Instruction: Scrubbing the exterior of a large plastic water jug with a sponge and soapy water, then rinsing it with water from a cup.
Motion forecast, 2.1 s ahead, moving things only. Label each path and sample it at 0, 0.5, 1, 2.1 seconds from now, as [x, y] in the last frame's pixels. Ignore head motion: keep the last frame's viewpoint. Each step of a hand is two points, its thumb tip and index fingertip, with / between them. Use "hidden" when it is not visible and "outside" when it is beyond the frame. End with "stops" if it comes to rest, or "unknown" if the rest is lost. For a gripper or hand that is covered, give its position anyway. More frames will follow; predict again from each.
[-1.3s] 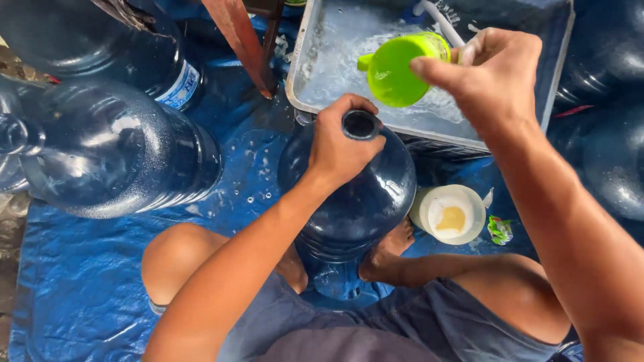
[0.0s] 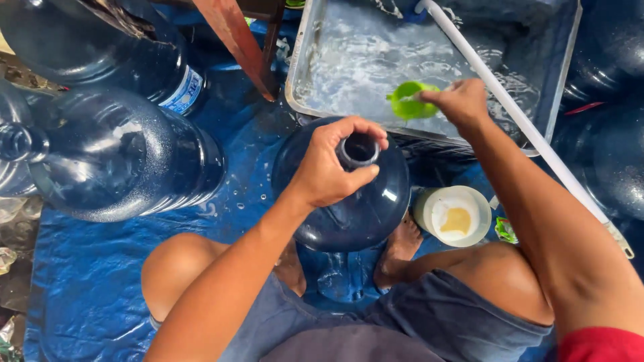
green plastic cup: [414, 101] [411, 82] [430, 53] [373, 95]
large blue water jug: [342, 193] [350, 194] [352, 199] [355, 192]
left hand: [375, 169]/[382, 142] [380, 155]/[371, 119] [384, 180]/[389, 156] [394, 160]/[346, 83]
right hand: [414, 93]/[442, 103] [405, 121]/[462, 111] [414, 73]/[457, 78] [400, 87]/[403, 104]

